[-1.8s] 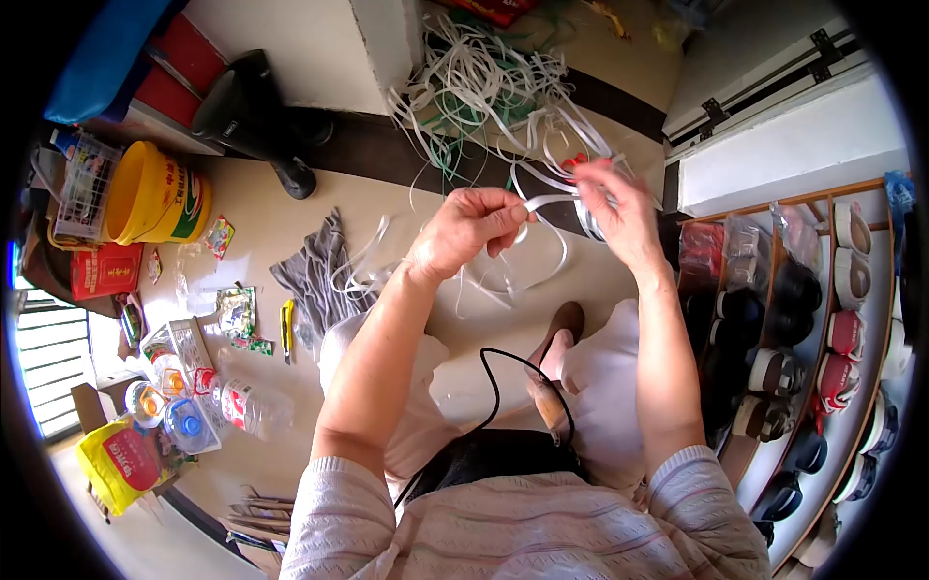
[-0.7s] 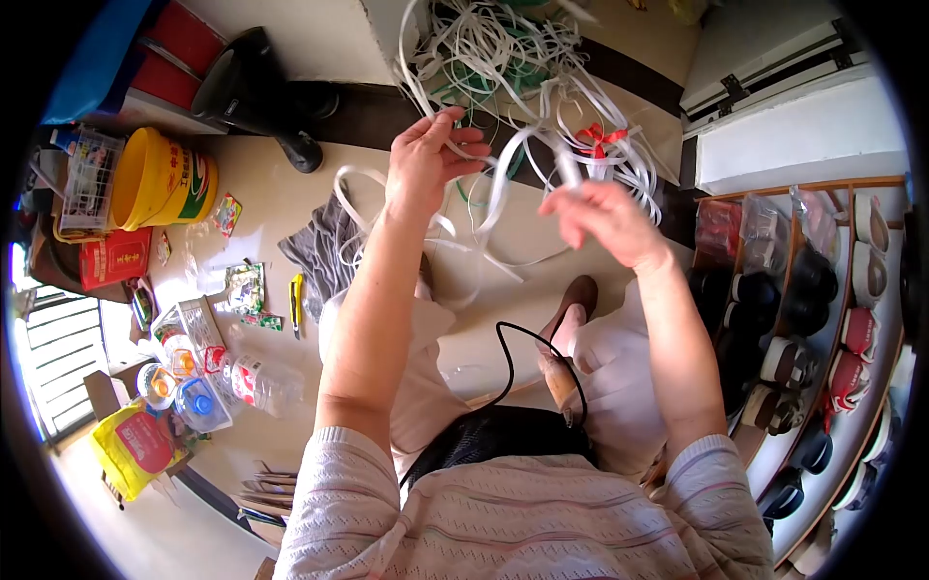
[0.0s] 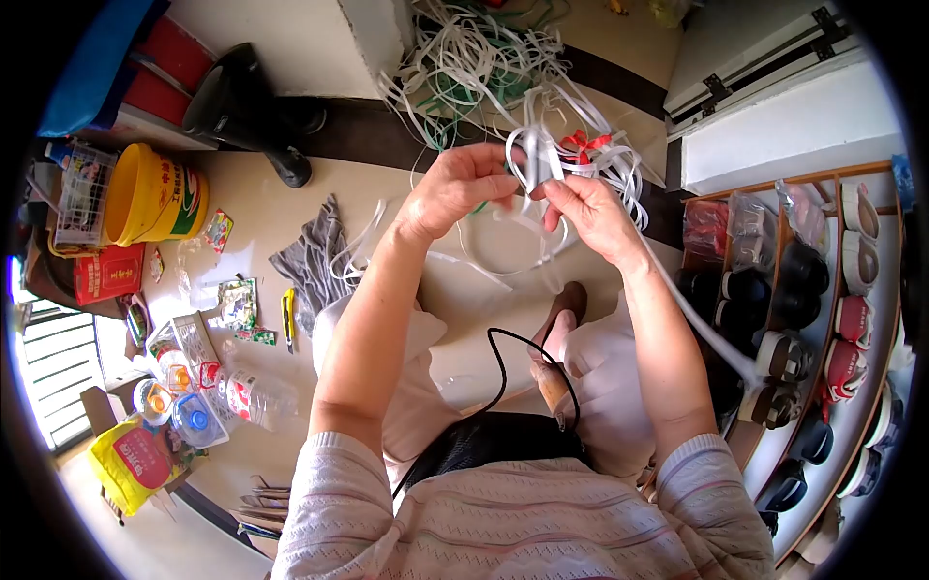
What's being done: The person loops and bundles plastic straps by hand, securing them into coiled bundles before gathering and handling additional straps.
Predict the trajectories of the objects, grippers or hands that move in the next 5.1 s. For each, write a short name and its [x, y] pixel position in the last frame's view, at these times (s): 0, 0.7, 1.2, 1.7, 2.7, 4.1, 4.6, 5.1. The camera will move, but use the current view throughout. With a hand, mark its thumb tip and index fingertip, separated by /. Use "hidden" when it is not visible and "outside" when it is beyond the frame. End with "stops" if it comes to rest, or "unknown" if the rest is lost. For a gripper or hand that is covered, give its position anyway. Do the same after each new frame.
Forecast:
white plastic strap: [537, 152] [539, 113] [540, 128] [555, 150] [524, 176] [602, 210] [595, 219] [588, 212]
left hand: [510, 182]/[517, 158] [493, 163]/[496, 148] [477, 133]/[488, 129] [375, 140]/[372, 114] [460, 156]/[457, 151] [551, 222]/[554, 235] [588, 252]/[577, 238] [570, 220]/[577, 232]
right hand: [550, 181]/[539, 197] [589, 161]/[561, 177] [571, 168]/[549, 185] [704, 155]/[690, 148] [591, 206]/[591, 200] [677, 137]/[657, 150] [664, 130]/[652, 157] [662, 130]/[647, 155]

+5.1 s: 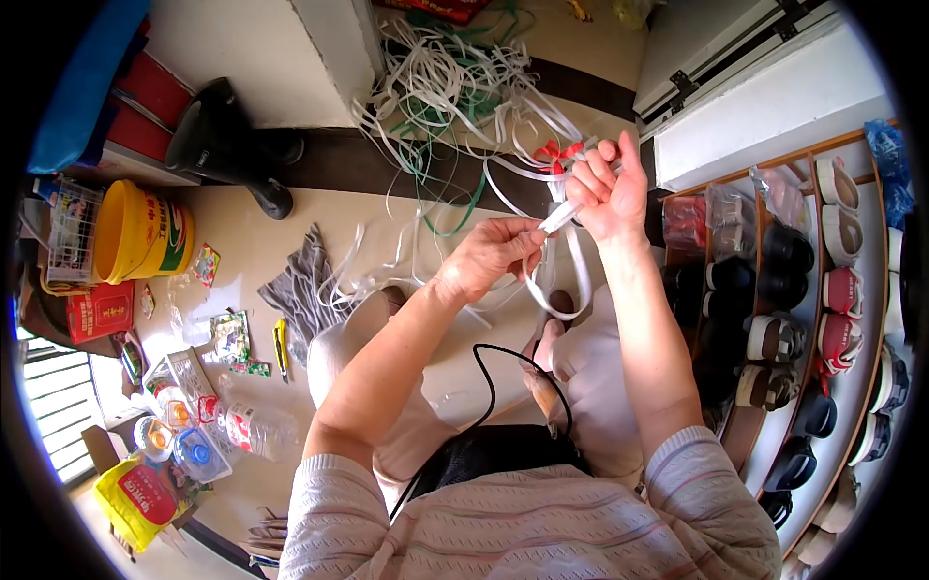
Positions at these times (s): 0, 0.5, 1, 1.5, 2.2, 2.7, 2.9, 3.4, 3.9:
white plastic strap: [559, 220] [513, 224] [517, 203] [504, 193] [542, 210] [493, 189] [479, 189] [389, 177] [450, 203]
left hand: [542, 230]/[551, 241] [499, 225]/[502, 221] [502, 210]/[503, 194] [495, 195]/[497, 197] [542, 224]/[537, 245] [468, 175]/[476, 177] [456, 171]/[464, 166] [385, 145]/[405, 160] [427, 151]/[459, 169]
right hand: [625, 133]/[612, 159] [522, 200]/[528, 198] [532, 210]/[528, 216] [515, 181]/[500, 187] [595, 143]/[576, 154] [550, 163]/[540, 174] [536, 170]/[528, 185] [507, 181]/[501, 177] [458, 223]/[460, 250]

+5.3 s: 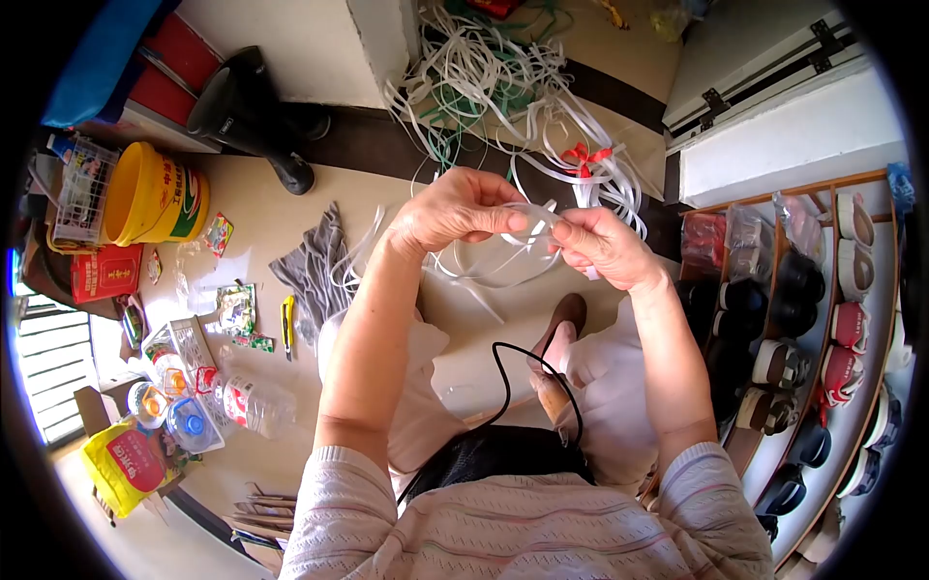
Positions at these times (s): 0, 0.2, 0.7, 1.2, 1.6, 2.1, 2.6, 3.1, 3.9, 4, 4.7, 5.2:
white plastic strap: [534, 220] [531, 191] [506, 194] [513, 193] [618, 171] [533, 204] [546, 242] [542, 216] [505, 214] [510, 206] [615, 166] [545, 234]
left hand: [522, 224]/[524, 205] [526, 192]/[530, 177] [492, 144]/[483, 183] [498, 136]/[521, 150] [564, 243]/[557, 230] [534, 228]/[536, 211] [551, 251]/[554, 219] [525, 184]/[536, 186] [493, 161]/[498, 158] [495, 152]/[507, 152] [546, 226]/[545, 236] [503, 208]/[498, 204]
right hand: [560, 221]/[554, 251] [547, 210]/[543, 236] [482, 234]/[488, 217] [504, 221]/[510, 253] [632, 145]/[615, 166] [544, 209]/[541, 246] [556, 271]/[563, 286] [558, 246]/[555, 263] [496, 245]/[497, 237] [499, 233]/[497, 237] [598, 169]/[596, 179] [545, 230]/[542, 261]

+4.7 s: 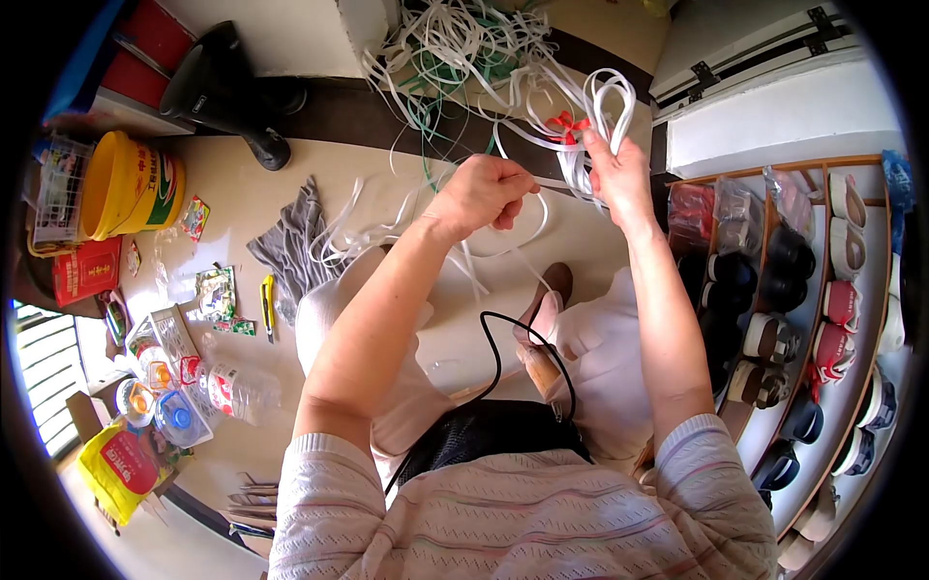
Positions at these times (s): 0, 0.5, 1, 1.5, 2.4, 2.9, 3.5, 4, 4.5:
white plastic strap: [608, 128] [534, 197] [568, 190] [544, 212] [557, 201] [583, 151] [586, 160] [534, 262] [547, 159]
left hand: [535, 188]/[534, 200] [489, 170]/[484, 165] [530, 193]/[523, 205] [524, 219]/[515, 213] [530, 213]/[532, 207] [560, 227]/[553, 225] [545, 207]/[546, 207] [531, 202]/[537, 196] [540, 213]/[543, 194]
right hand: [589, 130]/[586, 141] [534, 192]/[530, 226] [608, 206]/[570, 224] [554, 227]/[556, 225] [563, 220]/[576, 217] [587, 163]/[597, 169] [589, 187]/[588, 183] [555, 257]/[548, 237] [556, 171]/[567, 163]

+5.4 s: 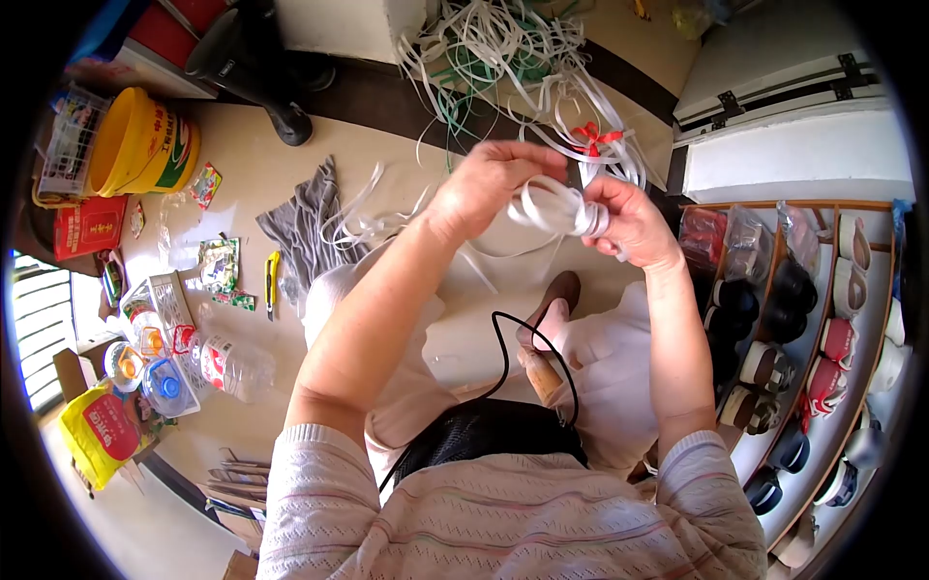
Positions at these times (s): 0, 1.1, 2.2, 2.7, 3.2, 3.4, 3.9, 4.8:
white plastic strap: [569, 212] [602, 158] [602, 164] [588, 165] [601, 162] [600, 163] [585, 163] [588, 160]
left hand: [542, 166]/[561, 164] [554, 208]/[566, 177] [575, 206]/[586, 204] [579, 178]/[573, 204] [573, 194]/[562, 191] [583, 203]/[572, 203] [573, 207]/[570, 218] [572, 180]/[570, 190]
right hand: [583, 225]/[580, 214] [619, 166]/[615, 165] [605, 173]/[607, 166] [594, 182]/[594, 170] [608, 168]/[603, 164] [608, 168]/[600, 167] [594, 165]/[588, 171] [601, 165]/[589, 162]

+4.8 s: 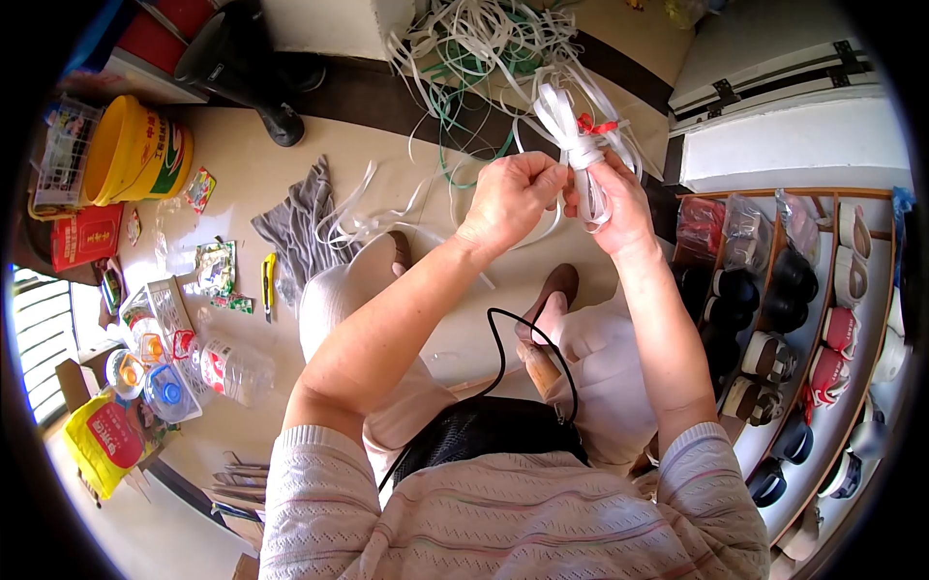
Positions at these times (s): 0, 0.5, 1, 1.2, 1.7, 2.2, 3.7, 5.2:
white plastic strap: [579, 151] [588, 150] [575, 155] [571, 161] [567, 158] [560, 162] [538, 196] [513, 167]
left hand: [564, 172]/[562, 182] [560, 169]/[559, 165] [556, 163]/[551, 171] [557, 167]/[558, 178] [550, 166]/[552, 172] [540, 167]/[550, 151] [427, 76]/[430, 78] [496, 113]/[444, 70]
right hand: [593, 155]/[581, 153] [603, 157]/[577, 156] [589, 160]/[573, 160] [576, 159]/[575, 160] [571, 165]/[577, 166] [566, 174]/[579, 172] [551, 201]/[546, 195] [645, 266]/[637, 252]

